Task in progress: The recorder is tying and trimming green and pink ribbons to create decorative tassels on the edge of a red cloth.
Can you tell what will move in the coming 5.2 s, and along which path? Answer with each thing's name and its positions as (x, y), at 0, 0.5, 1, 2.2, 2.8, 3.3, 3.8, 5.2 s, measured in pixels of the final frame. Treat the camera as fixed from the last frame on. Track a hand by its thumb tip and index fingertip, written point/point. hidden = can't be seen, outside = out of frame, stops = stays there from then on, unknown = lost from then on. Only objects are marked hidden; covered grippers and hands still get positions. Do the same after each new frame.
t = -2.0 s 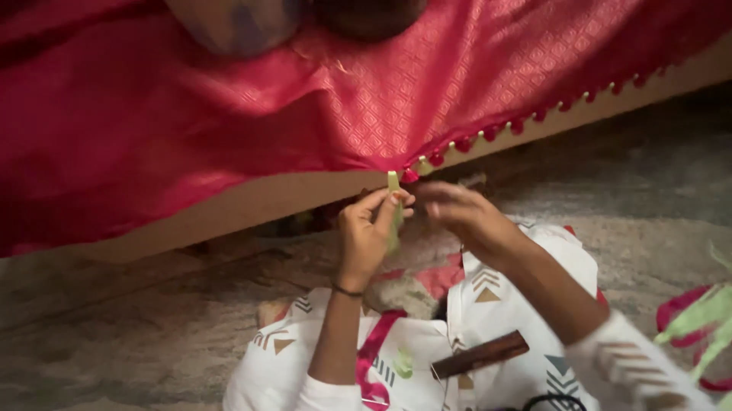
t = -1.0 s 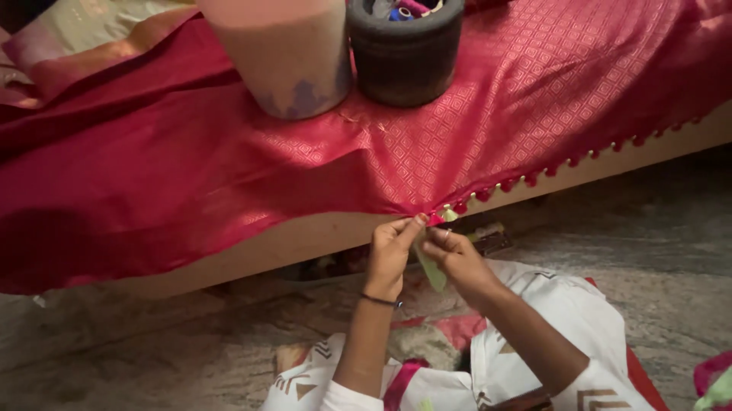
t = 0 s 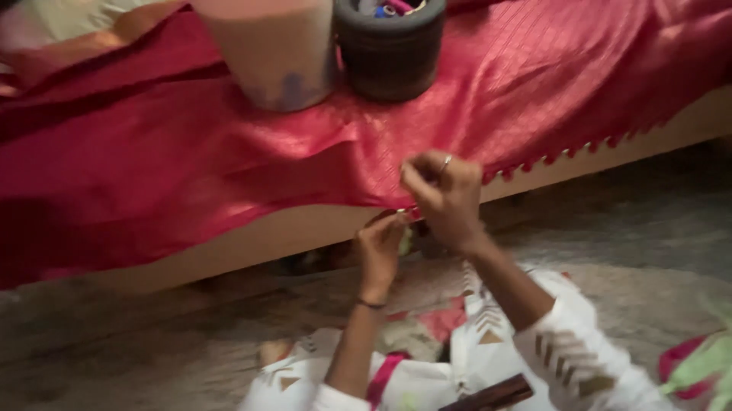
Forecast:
light green ribbon with needle: (405, 241) (414, 254) (407, 234) (417, 254) (413, 251) (402, 240) hidden (393, 248)
red cloth with tassels: (360, 143) (385, 137) (395, 137) (386, 151) (381, 149) (369, 144) (362, 142) (368, 147)

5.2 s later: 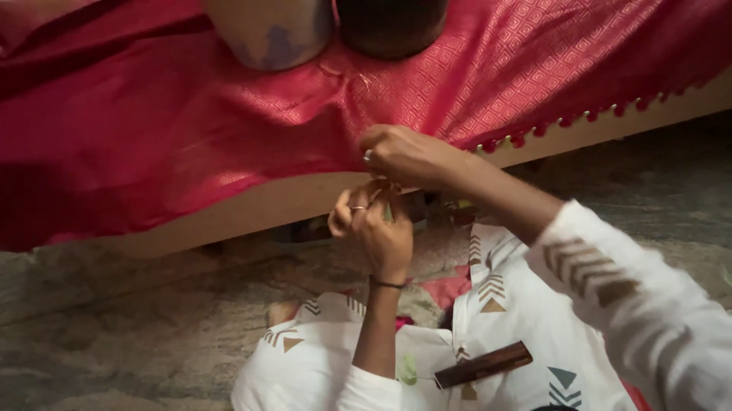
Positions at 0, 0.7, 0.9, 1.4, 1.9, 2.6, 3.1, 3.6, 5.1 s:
light green ribbon with needle: (389, 212) (389, 216) (389, 217) (404, 215) (402, 215) (404, 216) (407, 207) stops
left hand: (394, 191)/(391, 185) (393, 191)/(396, 192) (396, 193)/(389, 183) (397, 190)/(402, 192) (396, 184)/(395, 185) (402, 181)/(394, 181) (391, 174)/(388, 171) (400, 178)/(396, 177) (403, 168)/(398, 164)
right hand: (385, 179)/(380, 170) (420, 193)/(408, 182) (380, 184)/(381, 177) (406, 195)/(399, 183) (419, 186)/(413, 177) (409, 166)/(404, 169) (414, 175)/(410, 176) (413, 178)/(411, 167) (416, 164)/(413, 157)

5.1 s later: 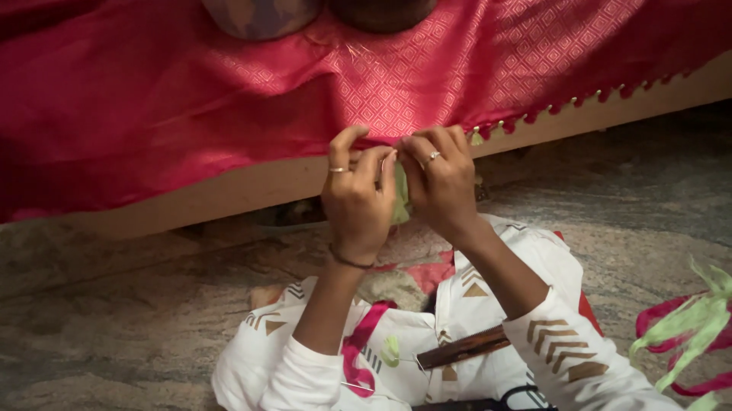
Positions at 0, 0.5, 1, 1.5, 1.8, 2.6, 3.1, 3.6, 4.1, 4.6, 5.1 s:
light green ribbon with needle: (400, 195) (403, 186) (415, 185) (407, 186) (412, 187) (415, 194) (419, 205) (416, 197) (403, 198) (411, 210) (409, 216)
black-handled scissors: (499, 404) (499, 404) (499, 404) (499, 404) (499, 404) (522, 391) (515, 256) (504, 246) (523, 244) (532, 205) (517, 187)
red cloth with tassels: (360, 82) (361, 77) (357, 80) (356, 77) (353, 87) (353, 87) (353, 87) (353, 87) (354, 101) (358, 98) (366, 94)
left hand: (392, 154)/(387, 150) (389, 152)/(385, 152) (394, 149)/(413, 159) (381, 143)/(391, 159) (401, 168)/(389, 150) (380, 170)/(384, 171) (382, 173)/(384, 175) (383, 173)/(385, 177) (382, 169)/(389, 163) (394, 173)/(405, 176) (395, 182)/(410, 185)
right hand: (405, 150)/(402, 142) (413, 159)/(416, 155) (429, 137)/(430, 134) (416, 141)/(418, 141) (496, 350)/(501, 348) (553, 406)/(542, 395) (516, 286)/(527, 296) (505, 270)/(521, 285) (537, 277)/(553, 284) (558, 253)/(566, 230) (544, 238)/(536, 177)

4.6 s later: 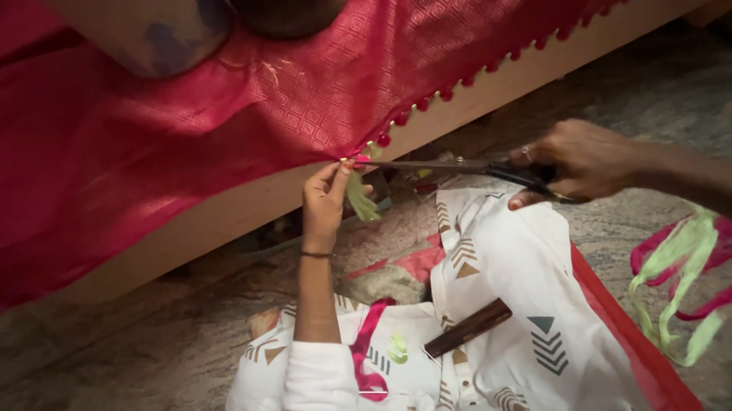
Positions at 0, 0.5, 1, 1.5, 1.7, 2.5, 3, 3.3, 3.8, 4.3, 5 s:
light green ribbon with needle: (360, 199) (359, 205) (353, 211) (354, 208) (352, 212) (363, 210) (474, 227) (473, 221) (454, 219) stops
black-handled scissors: (478, 168) (463, 153) (445, 159) (440, 163) (445, 180) (492, 358) stops
red cloth with tassels: (284, 100) (285, 95) (285, 95) (285, 95) (285, 95) (285, 95) (285, 95) (285, 95) (285, 95) (286, 81) (282, 83)
left hand: (347, 166)/(360, 167) (350, 175)/(366, 174) (349, 177)/(362, 178) (347, 173)/(359, 177) (342, 181)/(357, 184) (329, 196)/(341, 190) (318, 220)/(322, 215) (321, 215)/(322, 209) (330, 177)/(321, 163) (325, 144)/(333, 140) (342, 147)/(342, 143)
right hand: (519, 208)/(526, 185) (503, 197)/(489, 139) (483, 199)/(475, 149) (479, 202)/(488, 162) (480, 214)/(478, 178) (393, 239)/(385, 223) (542, 271)/(543, 267) (537, 268)/(541, 265) (479, 192)/(484, 179) (481, 61)/(460, 67) (489, 61)/(478, 60)

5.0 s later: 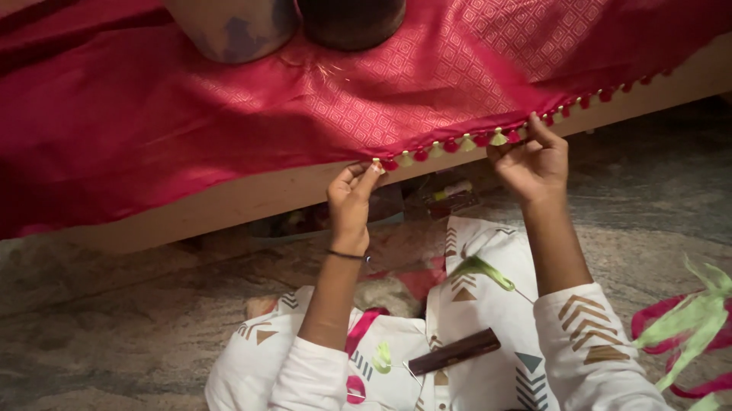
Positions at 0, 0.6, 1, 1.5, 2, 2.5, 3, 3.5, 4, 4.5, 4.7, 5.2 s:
left hand: (373, 168)/(374, 164) (367, 166)/(366, 165) (368, 168)/(365, 168) (386, 168)/(389, 165) (378, 167)/(379, 165) (334, 164)/(377, 141) (402, 163)/(407, 162) (402, 173)/(399, 170) (386, 174)/(395, 169) (357, 179)/(397, 162) (370, 175)/(394, 172) (423, 168)/(427, 163)
right hand: (535, 113)/(524, 110) (475, 136)/(472, 140) (391, 162)/(393, 153) (493, 131)/(467, 135) (597, 91)/(572, 82) (647, 73)/(613, 58) (444, 142)/(421, 146) (417, 169)/(418, 166) (423, 179)/(426, 176) (601, 105)/(562, 97) (627, 96)/(600, 86) (625, 92)/(609, 86)

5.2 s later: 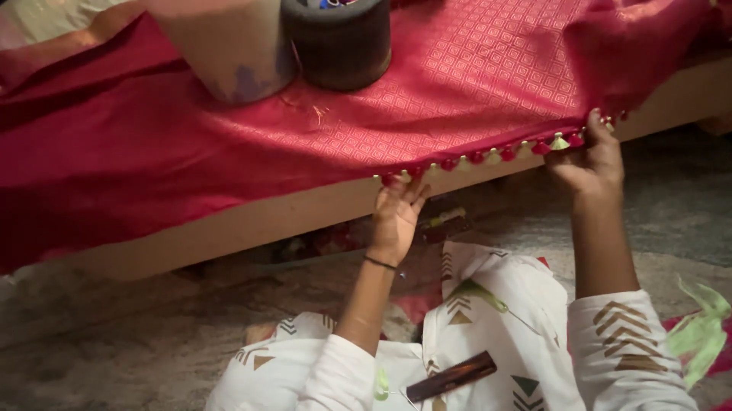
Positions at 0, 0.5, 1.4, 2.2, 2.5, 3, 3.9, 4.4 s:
pink ribbon with needle: (344, 345) (344, 345) (310, 306) (315, 249) (317, 228) (308, 220) (310, 221) (320, 225)
red cloth with tassels: (326, 131) (285, 157) (285, 157) (293, 127) (293, 125) (296, 125) stops
left hand: (407, 183)/(410, 179) (301, 212)/(312, 192) (261, 273)/(264, 265) (322, 189)/(328, 191) (319, 189)/(326, 191) (323, 187)/(329, 195) stops
right hand: (596, 108)/(581, 103) (565, 131)/(555, 133) (328, 360)/(327, 356) (351, 201)/(348, 196) (345, 200)/(342, 199) (344, 202)/(342, 196) stops

